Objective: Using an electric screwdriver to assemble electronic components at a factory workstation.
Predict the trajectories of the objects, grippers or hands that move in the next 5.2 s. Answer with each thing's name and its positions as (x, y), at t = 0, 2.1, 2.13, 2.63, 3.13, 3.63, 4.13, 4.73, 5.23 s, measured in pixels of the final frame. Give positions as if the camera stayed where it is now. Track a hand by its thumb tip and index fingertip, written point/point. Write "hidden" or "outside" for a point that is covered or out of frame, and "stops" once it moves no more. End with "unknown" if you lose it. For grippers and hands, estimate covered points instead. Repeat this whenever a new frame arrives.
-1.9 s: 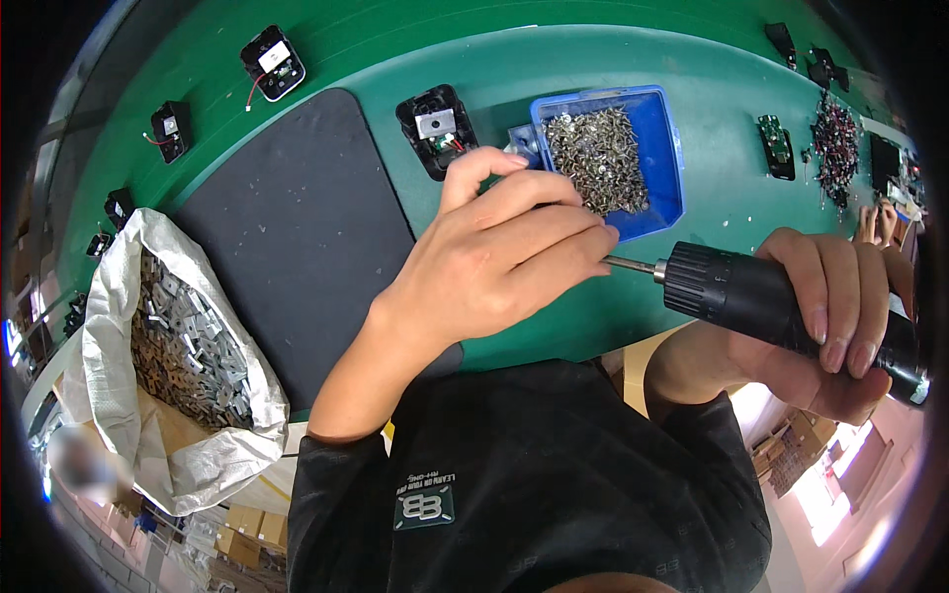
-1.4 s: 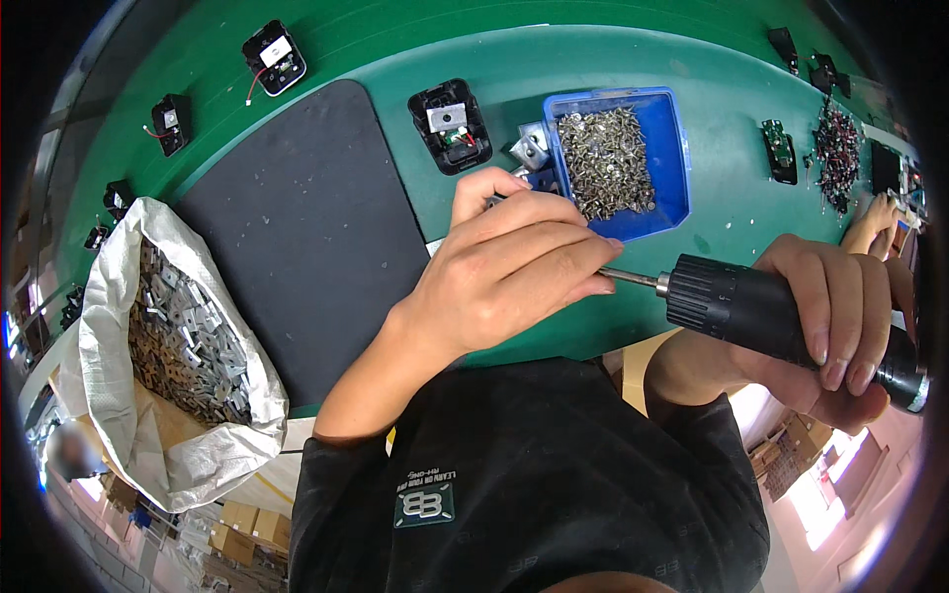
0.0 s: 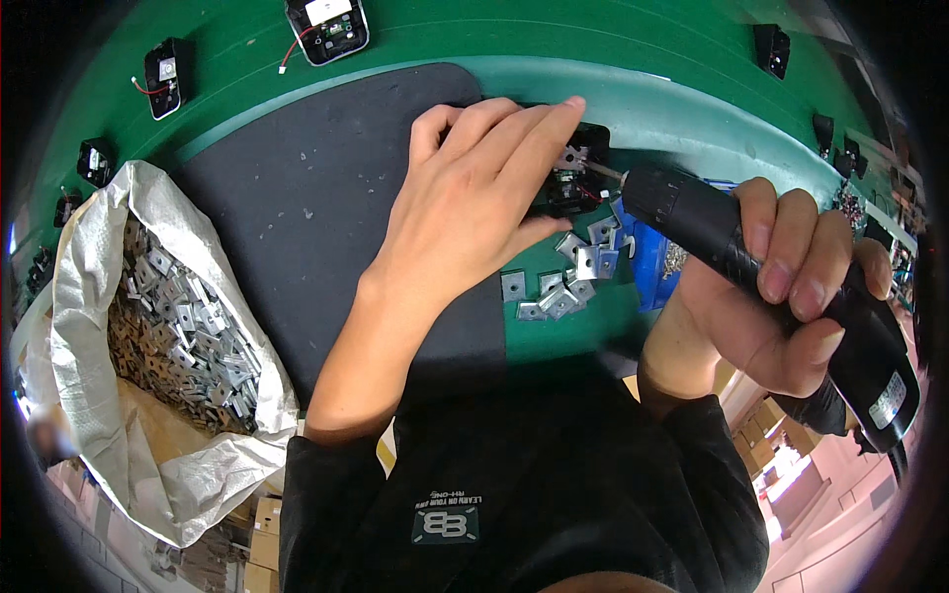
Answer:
black electric screwdriver: (771, 274) (708, 341) (705, 339) (671, 331) (676, 326) (668, 311) (663, 331) (662, 321) (663, 321)
left hand: (547, 227)/(583, 108) (588, 327)/(585, 305) (587, 327)/(584, 304) (566, 338)/(560, 304) (571, 349)/(536, 307) (557, 332)/(518, 300) (554, 349)/(522, 302) (557, 339)/(527, 297) (561, 337)/(569, 286)
right hand: (815, 370)/(882, 287) (592, 362)/(644, 242) (589, 359)/(641, 239) (566, 358)/(609, 253) (573, 372)/(602, 254) (569, 342)/(606, 229) (563, 367)/(590, 259) (570, 357)/(609, 235) (564, 354)/(605, 227)

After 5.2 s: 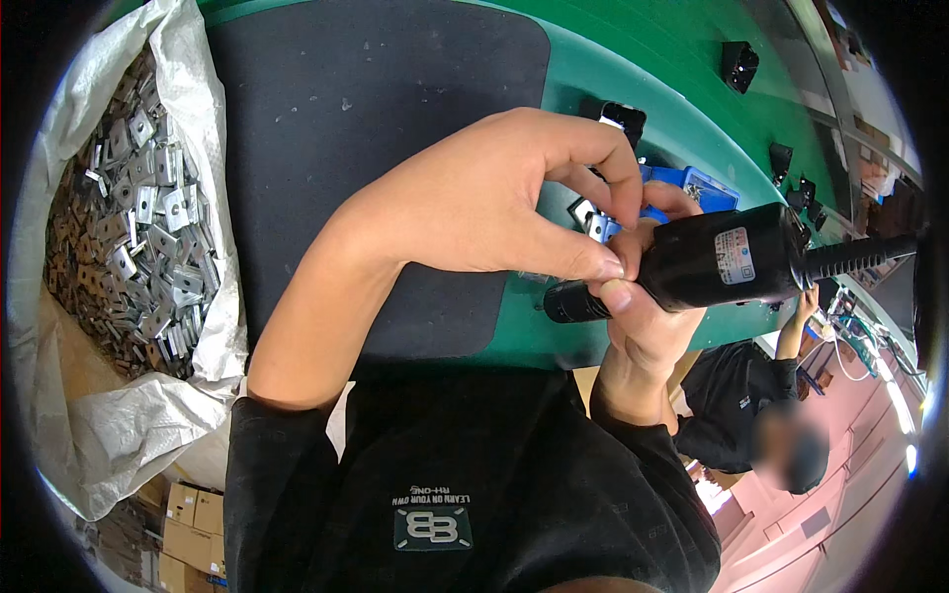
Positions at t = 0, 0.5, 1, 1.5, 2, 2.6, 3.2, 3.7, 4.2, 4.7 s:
black electric screwdriver: (694, 265) (704, 285) (708, 283) (729, 282) (743, 320) (743, 334) (737, 331) (725, 328) (742, 344) (738, 350)
left hand: (601, 273)/(616, 223) (624, 240)/(649, 204) (624, 268)/(649, 249) (644, 266)/(671, 255) (657, 280)/(656, 276) (658, 251)/(659, 245) (649, 265)/(664, 258) (633, 282)/(634, 281) (639, 273)/(631, 273) (633, 283)/(648, 278)
right hand: (598, 293)/(644, 184) (669, 327)/(706, 203) (678, 323)/(711, 211) (674, 297)/(730, 217) (686, 334)/(735, 253) (711, 357)/(740, 265) (695, 361)/(728, 265) (660, 364)/(699, 271) (727, 378)/(769, 289) (713, 382)/(756, 282)

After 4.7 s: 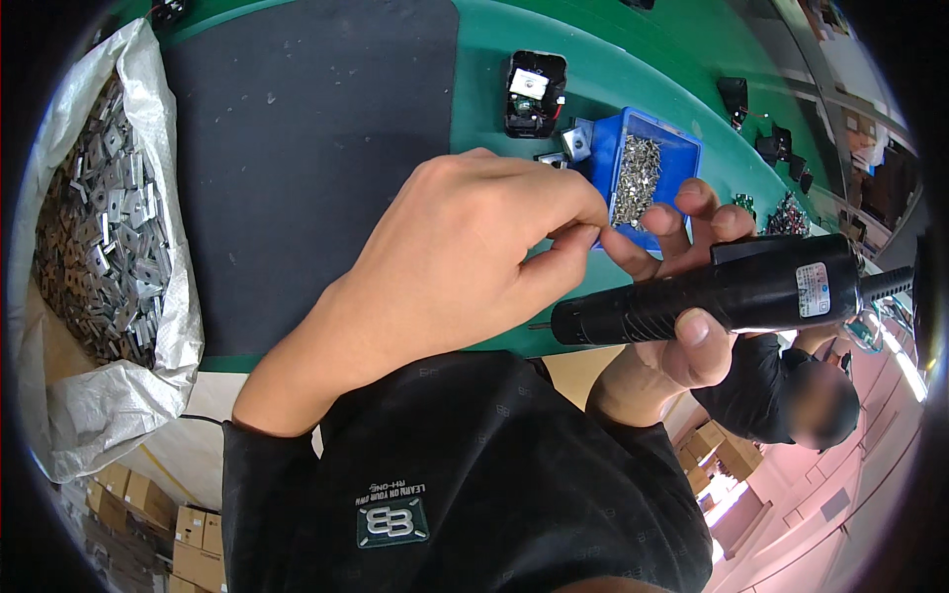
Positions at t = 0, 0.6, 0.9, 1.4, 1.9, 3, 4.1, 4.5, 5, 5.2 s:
black electric screwdriver: (712, 295) (700, 305) (695, 297) (708, 296) (709, 299) (704, 299) (756, 328) (735, 315) (774, 306) (767, 264)
square metal bracket with hole: hidden hidden hidden hidden hidden hidden hidden hidden (455, 228) (424, 214)
left hand: (567, 231)/(583, 222) (555, 244)/(549, 232) (536, 179)/(524, 171) (481, 150)/(486, 147) (516, 163)/(505, 161) (443, 283)/(458, 293) (514, 215)/(508, 223) (462, 227)/(478, 199) (441, 238)/(458, 211) (419, 218)/(421, 201)
right hand: (684, 338)/(721, 211) (636, 356)/(682, 220) (648, 350)/(705, 219) (695, 344)/(751, 224) (695, 347)/(748, 243) (680, 342)/(728, 232) (766, 372)/(819, 309) (715, 342)/(768, 277) (799, 371)/(837, 302) (785, 302)/(812, 231)

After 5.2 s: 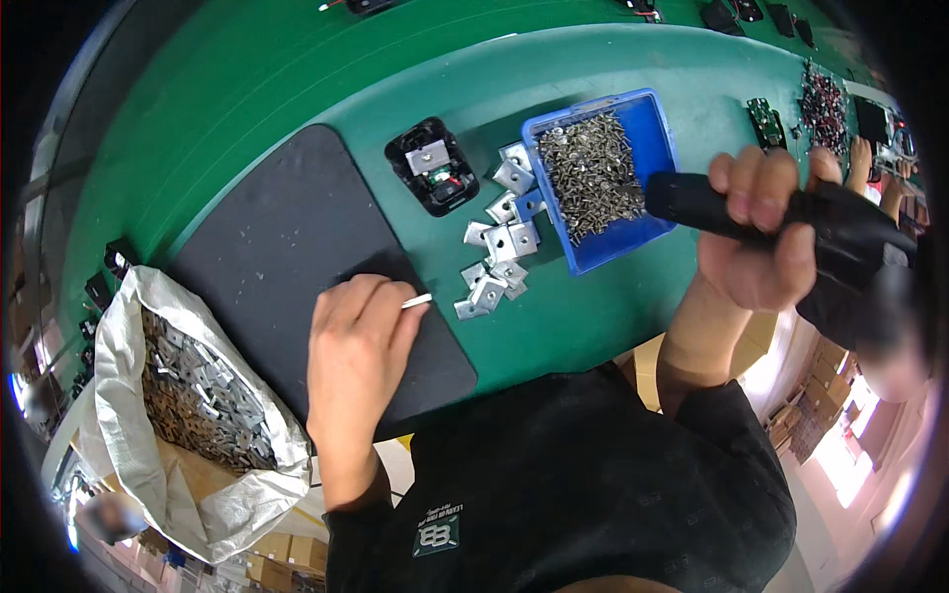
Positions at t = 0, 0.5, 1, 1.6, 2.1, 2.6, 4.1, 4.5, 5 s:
black electric screwdriver: (778, 222) (807, 225) (792, 189) (792, 224) (805, 290) (801, 297) (793, 308) (755, 298) (461, 341)
black plastic housing with circuit board: (371, 4) (371, 4) outside (331, 228) (354, 261) (354, 261) (354, 261) (354, 261) (377, 263)
square metal bracket with hole: (417, 301) (345, 46) outside (331, 215) (353, 256) (353, 256) (353, 256) (364, 253) (376, 250)
left hand: (412, 307)/(404, 297) (343, 62)/(326, 67) outside (316, 218)/(310, 184) (560, 276)/(562, 247) (602, 254)/(613, 221) (618, 277)/(628, 235) (385, 313)/(380, 308) (401, 309)/(333, 218)
right hand: (812, 271)/(829, 143) (851, 319)/(881, 190) (842, 277)/(856, 159) (838, 319)/(865, 201) (848, 395)/(890, 289) (851, 411)/(894, 303) (829, 442)/(888, 348) (813, 428)/(879, 326) (521, 543)/(541, 460)

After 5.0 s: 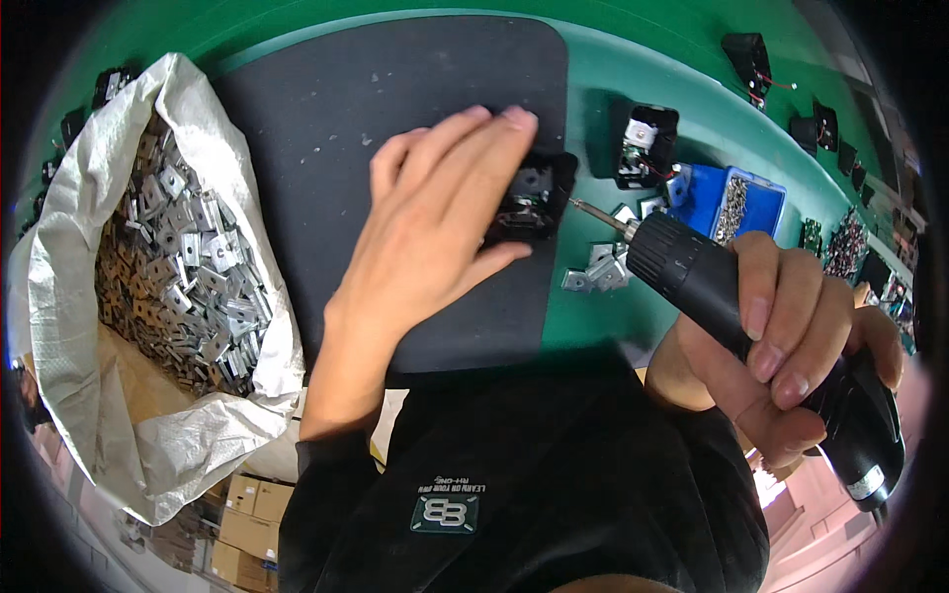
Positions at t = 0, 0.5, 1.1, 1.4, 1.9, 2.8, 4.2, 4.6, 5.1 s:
black electric screwdriver: (764, 329) (730, 286) (722, 285) (698, 309) (763, 381) (815, 367) (865, 355) (856, 356) (833, 312)
black plastic housing with circuit board: (531, 197) (533, 206) (524, 204) (512, 202) (523, 213) outside stops
square metal bracket with hole: (531, 182) (532, 194) (525, 192) (514, 191) (526, 197) outside stops
left hand: (503, 253)/(523, 126) (525, 259)/(545, 156) (521, 246)/(551, 162) (519, 253)/(548, 159) (517, 246)/(540, 150) (577, 199)/(658, 93) (718, 77)/(726, 65) (849, 165)/(872, 130) (581, 298)/(582, 262)
right hand: (785, 473)/(886, 380) (765, 422)/(852, 317) (752, 429)/(842, 324) (687, 444)/(764, 393) (741, 512)/(855, 482) (807, 432)/(851, 394) (848, 371)/(855, 295) (845, 383)/(859, 305) (843, 322)/(870, 271)

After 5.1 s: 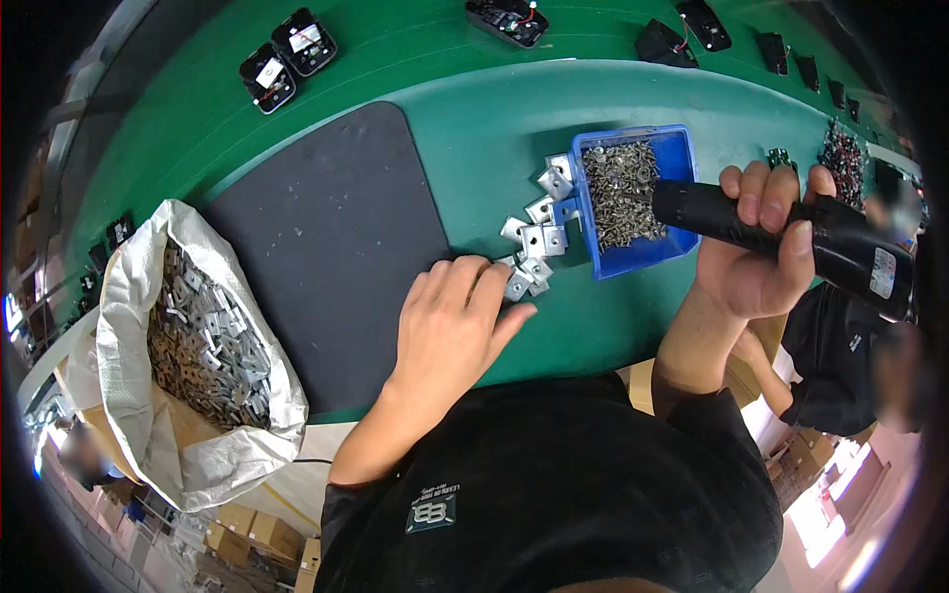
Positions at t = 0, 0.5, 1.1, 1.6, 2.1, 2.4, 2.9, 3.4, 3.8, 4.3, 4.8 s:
black electric screwdriver: (786, 234) (786, 220) (807, 256) (806, 252) (806, 308) (801, 337) (799, 351) (786, 332) (762, 286) (620, 179) (580, 161)
black plastic housing with circuit board: (507, 19) (507, 19) (487, 20) (473, 58) (471, 126) (469, 173) (469, 173) (469, 173) (469, 173) (485, 186) (489, 188)
square metal bracket with hole: hidden (479, 206) (475, 15) (475, 49) (472, 117) (470, 166) (470, 166) (470, 166) (477, 170) (486, 174) hidden
left hand: (515, 311)/(499, 278) (471, 220)/(465, 208) (469, 28)/(450, 23) (454, 54)/(445, 31) (540, 224)/(542, 162) (626, 284)/(642, 247) (632, 304)/(633, 265) (622, 302)/(613, 257) (536, 289)/(489, 150) (490, 230)/(482, 138) (495, 232)/(486, 141)
right hand: (802, 240)/(818, 158) (789, 235)/(809, 148) (816, 300)/(839, 217) (818, 309)/(848, 213) (836, 414)/(883, 323) (827, 450)/(882, 367) (821, 447)/(881, 378) (814, 438)/(872, 365) (811, 408)/(869, 311) (691, 263)/(724, 123) (641, 238)/(662, 86)

